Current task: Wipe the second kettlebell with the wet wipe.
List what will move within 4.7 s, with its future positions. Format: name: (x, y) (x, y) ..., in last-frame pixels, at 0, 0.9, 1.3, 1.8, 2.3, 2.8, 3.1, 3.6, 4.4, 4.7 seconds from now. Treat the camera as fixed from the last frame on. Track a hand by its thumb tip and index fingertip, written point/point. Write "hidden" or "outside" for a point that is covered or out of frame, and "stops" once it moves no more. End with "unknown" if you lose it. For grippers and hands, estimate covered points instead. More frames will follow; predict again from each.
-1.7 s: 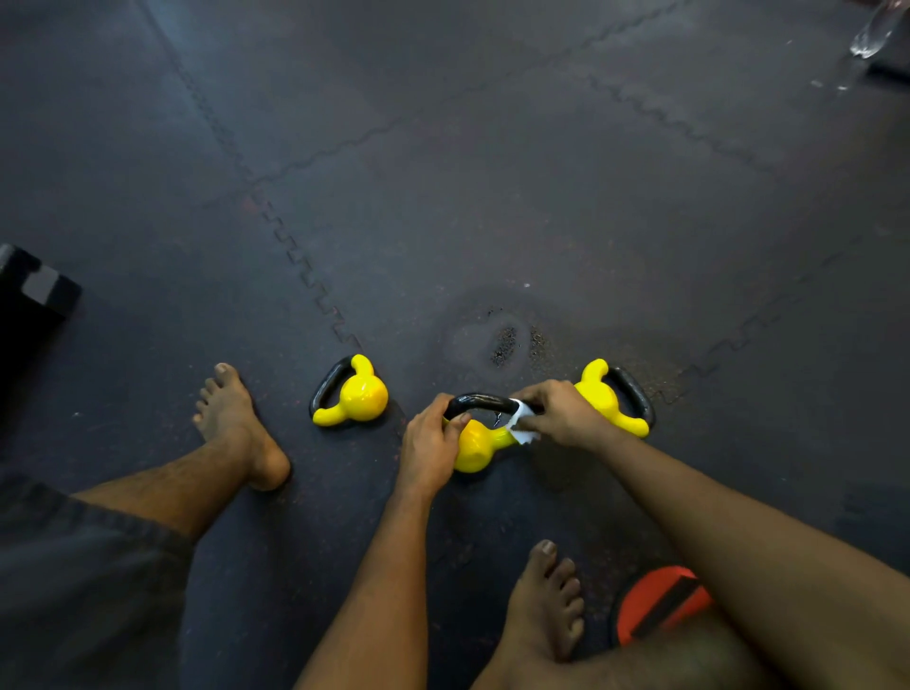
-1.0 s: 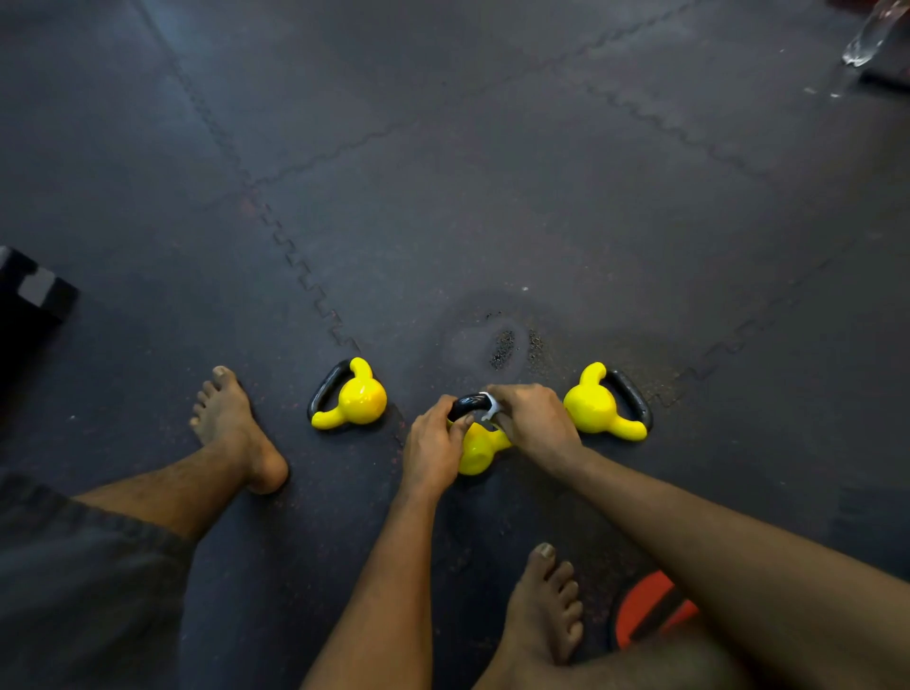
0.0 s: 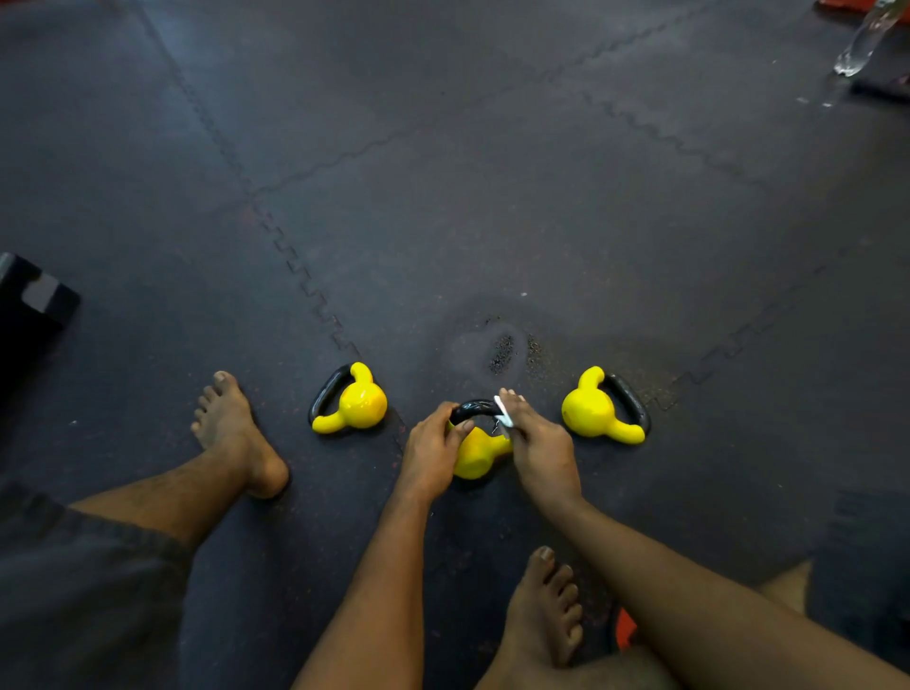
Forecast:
yellow kettlebell with black handle: (478, 444) (479, 444) (479, 444) (480, 443) (482, 444) (479, 444) (482, 447) (483, 448) (495, 450) (495, 451)
white wet wipe: (503, 413) (503, 413) (499, 400) (519, 415) (523, 414) (528, 418) (508, 425) (499, 400) (527, 406) (496, 404)
left hand: (469, 422)/(467, 416) (469, 424)/(467, 413) (474, 423)/(472, 411) (470, 425)/(466, 414) (467, 427)/(464, 413) (465, 425)/(465, 409) (468, 426)/(469, 409) (472, 429)/(474, 410) (494, 436)/(490, 413) (487, 444)/(486, 410)
right hand: (512, 424)/(503, 394) (514, 433)/(504, 395) (504, 404)/(500, 387) (526, 427)/(523, 399) (523, 424)/(507, 403) (524, 417)/(510, 415) (512, 414)/(501, 433) (499, 409)/(496, 424) (523, 407)/(511, 417) (499, 403)/(504, 415)

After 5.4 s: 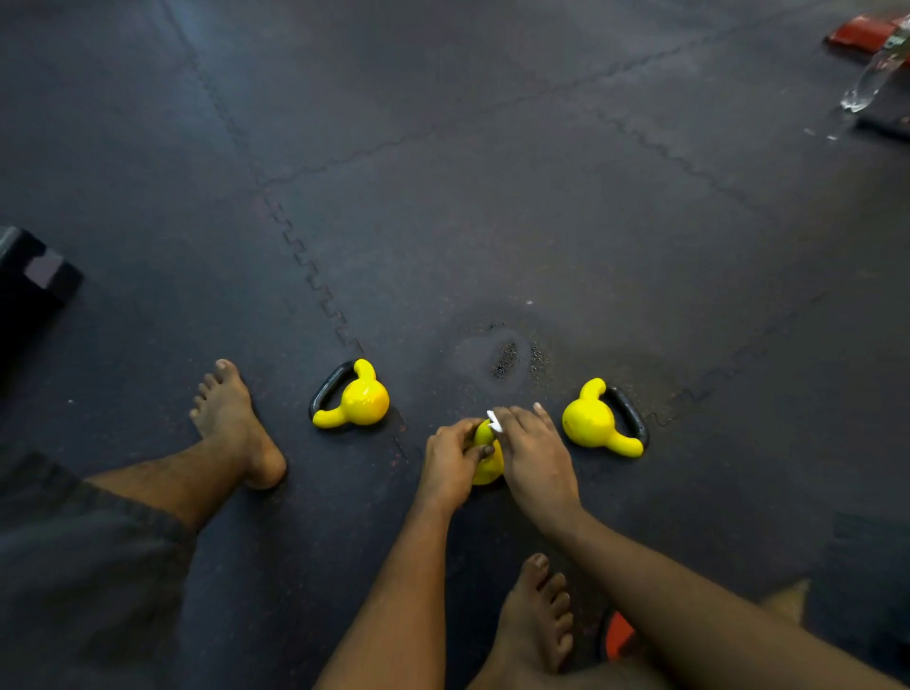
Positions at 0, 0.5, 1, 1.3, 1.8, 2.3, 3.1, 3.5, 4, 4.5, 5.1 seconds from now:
yellow kettlebell with black handle: (489, 455) (488, 458) (495, 456) (496, 454) (495, 454) (497, 451) (494, 453) (470, 446) (462, 447) stops
white wet wipe: (495, 421) (495, 426) (519, 421) (540, 435) (533, 454) (535, 439) (537, 447) (512, 431) (503, 426) stops
left hand: (485, 454)/(488, 424) (487, 456)/(491, 425) (490, 454)/(490, 427) (490, 444)/(487, 420) (488, 442)/(486, 417) (492, 432)/(492, 405) (493, 429)/(487, 417) (446, 432)/(446, 406) (432, 439)/(435, 410) (441, 441)/(446, 412) (435, 438)/(435, 409)
right hand: (504, 436)/(499, 423) (507, 441)/(498, 423) (528, 432)/(518, 420) (542, 437)/(539, 426) (539, 456)/(549, 429) (530, 447)/(534, 426) (524, 447)/(536, 430) (501, 438)/(510, 428) (477, 424)/(486, 439) (481, 423)/(496, 447) (478, 422)/(493, 435)

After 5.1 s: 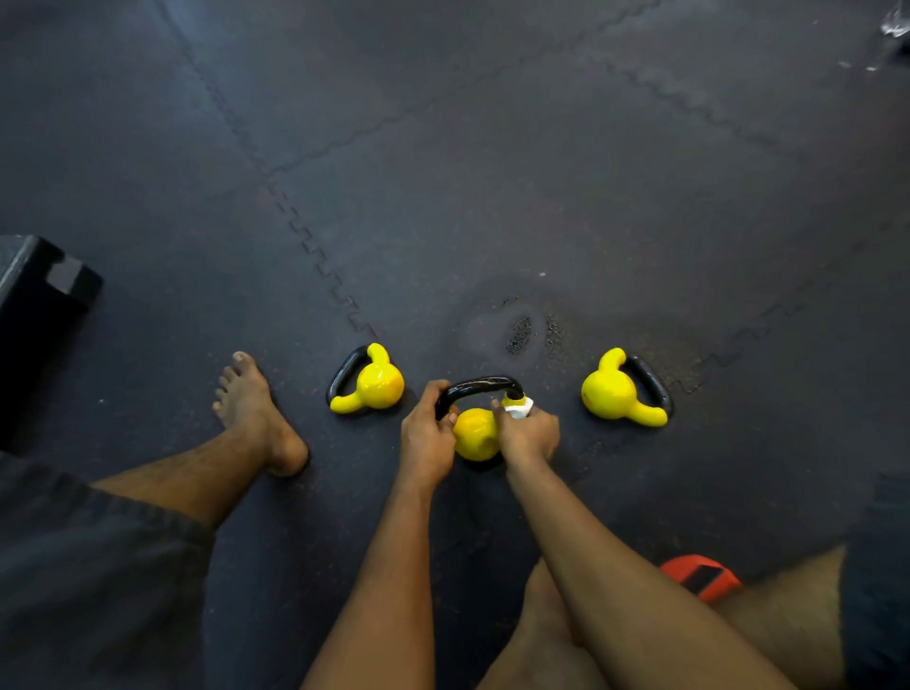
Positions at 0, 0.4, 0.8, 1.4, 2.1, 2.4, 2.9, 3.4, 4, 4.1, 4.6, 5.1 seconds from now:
yellow kettlebell with black handle: (476, 425) (476, 427) (479, 424) (479, 406) (481, 425) (488, 421) (483, 415) (488, 413) (489, 409) stops
white wet wipe: (518, 407) (490, 404) (519, 404) (479, 426) (500, 413) (505, 396) (514, 395) (518, 393) (512, 412) (509, 421) (501, 427) (505, 415)
left hand: (451, 417)/(450, 388) (446, 414)/(446, 385) (452, 407)/(450, 380) (462, 395)/(463, 387) (456, 413)/(470, 382) (465, 406)/(469, 386) (479, 399)/(478, 382) (488, 395)/(485, 382) (483, 385)/(480, 382) stops
right hand: (494, 400)/(510, 412) (498, 420)/(489, 396) (498, 406)/(515, 414) (476, 452)/(472, 417) (491, 439)/(492, 408) (514, 416)/(505, 399) (514, 398)/(511, 385) (522, 408)/(522, 387) (509, 421)/(504, 408) (508, 431)/(503, 415) (495, 449)/(477, 429) (513, 441)/(501, 424)

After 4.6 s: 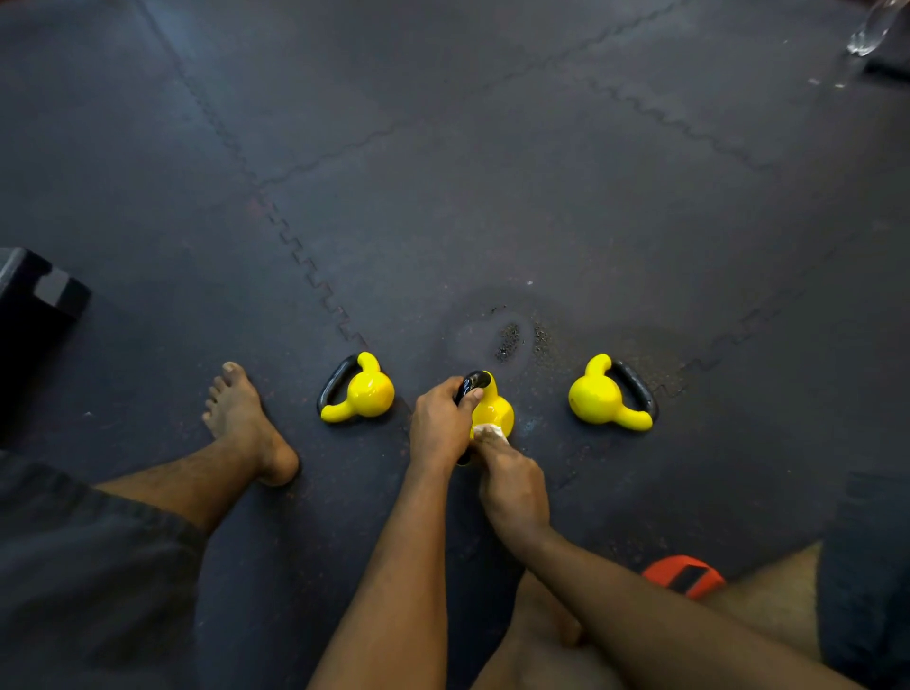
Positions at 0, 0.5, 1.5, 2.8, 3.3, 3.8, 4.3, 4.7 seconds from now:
yellow kettlebell with black handle: (486, 411) (483, 414) (482, 413) (492, 410) (492, 425) (485, 427) (472, 438) (464, 446)
white wet wipe: (489, 432) (494, 421) (503, 400) (495, 417) (497, 423) (504, 433) (503, 454) (482, 422)
left hand: (478, 388)/(473, 392) (472, 387)/(467, 390) (473, 388)/(467, 393) (487, 413)/(487, 386) (481, 415)/(481, 384) (470, 413)/(471, 382) (442, 427)/(437, 391) (427, 457)/(420, 411)
right hand: (484, 454)/(466, 435) (502, 446)/(489, 430) (511, 405)/(505, 392) (503, 440)/(491, 415) (505, 437)/(496, 416) (502, 441)/(499, 426) (500, 466)/(503, 441) (488, 431)/(475, 423)

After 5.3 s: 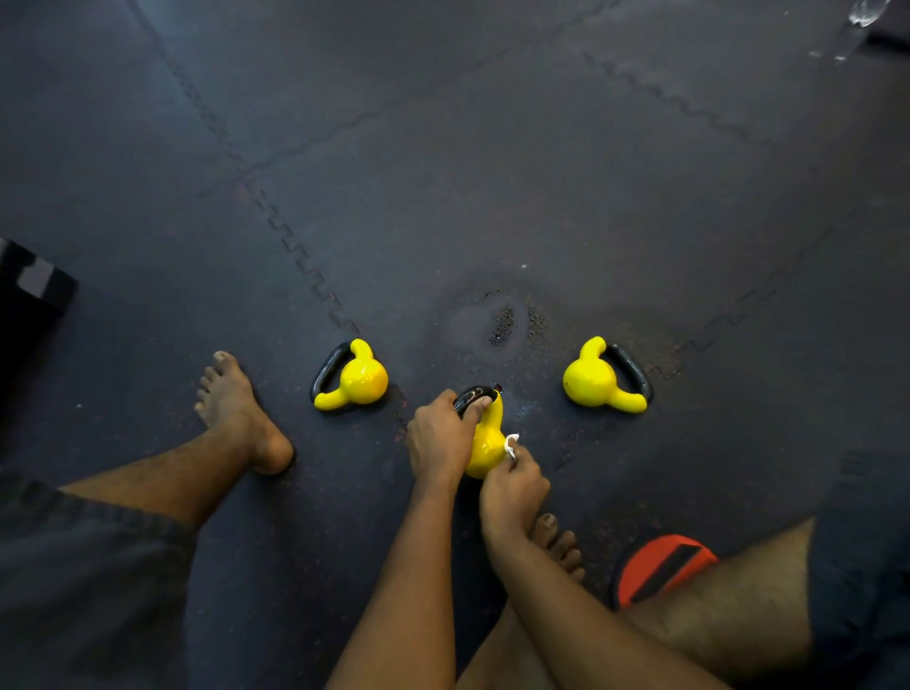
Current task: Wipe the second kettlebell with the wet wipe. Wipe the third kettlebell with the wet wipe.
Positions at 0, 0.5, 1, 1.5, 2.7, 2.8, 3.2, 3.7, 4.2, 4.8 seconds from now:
yellow kettlebell with black handle: (485, 434) (477, 425) (457, 397) (451, 410) (412, 382) stops
yellow kettlebell with black handle: (601, 378) (601, 378) (601, 378) (601, 378) (601, 378) (601, 378) (601, 378) (601, 378) (605, 380) (605, 405)
white wet wipe: (510, 447) (507, 417) (485, 436) (491, 419) (465, 419) (466, 417) (571, 389) (642, 376) (643, 376) (672, 390)
left hand: (482, 395)/(455, 419) (466, 389)/(449, 421) (433, 359)/(426, 397) (431, 374)/(426, 411) (379, 374)/(369, 351) (388, 373)/(376, 350) (498, 355)/(502, 343) (595, 331)/(595, 322) (599, 349)/(600, 330) (583, 388)/(575, 376)
right hand: (512, 453)/(510, 439) (498, 427)/(484, 421) (496, 389)/(489, 410) (469, 399)/(471, 428) (466, 416)/(463, 411) (469, 414)/(466, 410) (587, 382)/(576, 379) (661, 373)/(649, 361) (668, 368)/(661, 357) (680, 387)/(668, 371)

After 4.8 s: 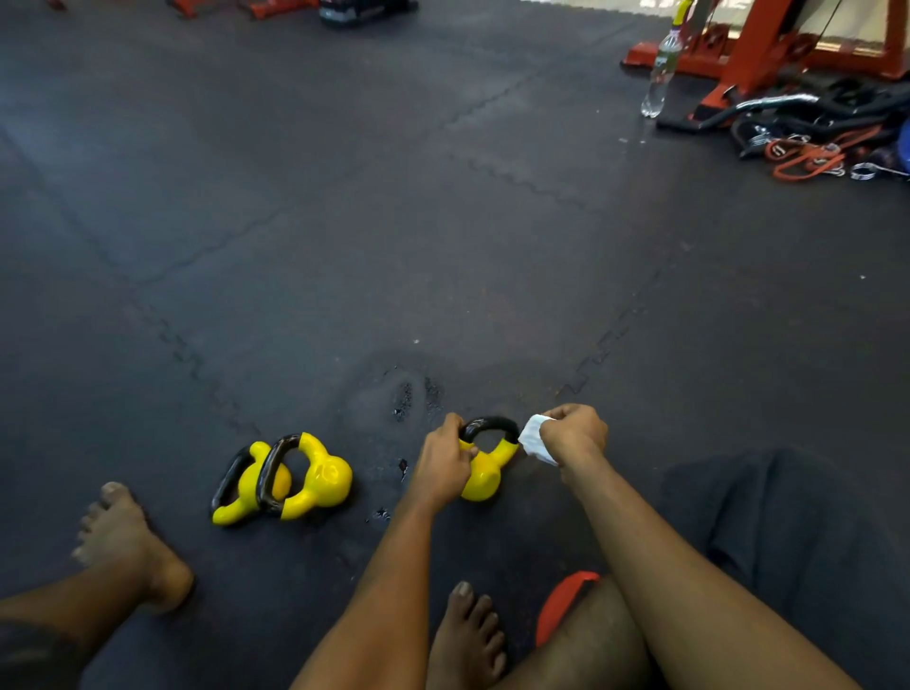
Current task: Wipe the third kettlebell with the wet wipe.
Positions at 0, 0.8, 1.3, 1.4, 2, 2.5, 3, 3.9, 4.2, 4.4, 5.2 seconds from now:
yellow kettlebell with black handle: (483, 464) (379, 520) (382, 520) (383, 521) (389, 521) (390, 520) (387, 521) (391, 522) stops
white wet wipe: (537, 438) (413, 464) (422, 462) (408, 462) (423, 463) (419, 461) (413, 462) (424, 466) (420, 455) (401, 468) (400, 472)
left hand: (468, 451)/(459, 440) (361, 521)/(353, 503) (369, 509)/(361, 492) (367, 509)/(359, 492) (376, 509)/(371, 491) (377, 506)/(369, 490) (378, 508)/(368, 492) (382, 512)/(373, 502) (391, 515)/(382, 502) stops
right hand: (543, 434)/(532, 421) (422, 473)/(406, 455) (431, 472)/(418, 452) (421, 475)/(404, 456) (433, 469)/(412, 474) (430, 477)/(416, 453) (427, 479)/(417, 451) (429, 476)/(423, 454) (430, 463)/(417, 448) (422, 465)/(407, 459) (420, 471)/(408, 470)

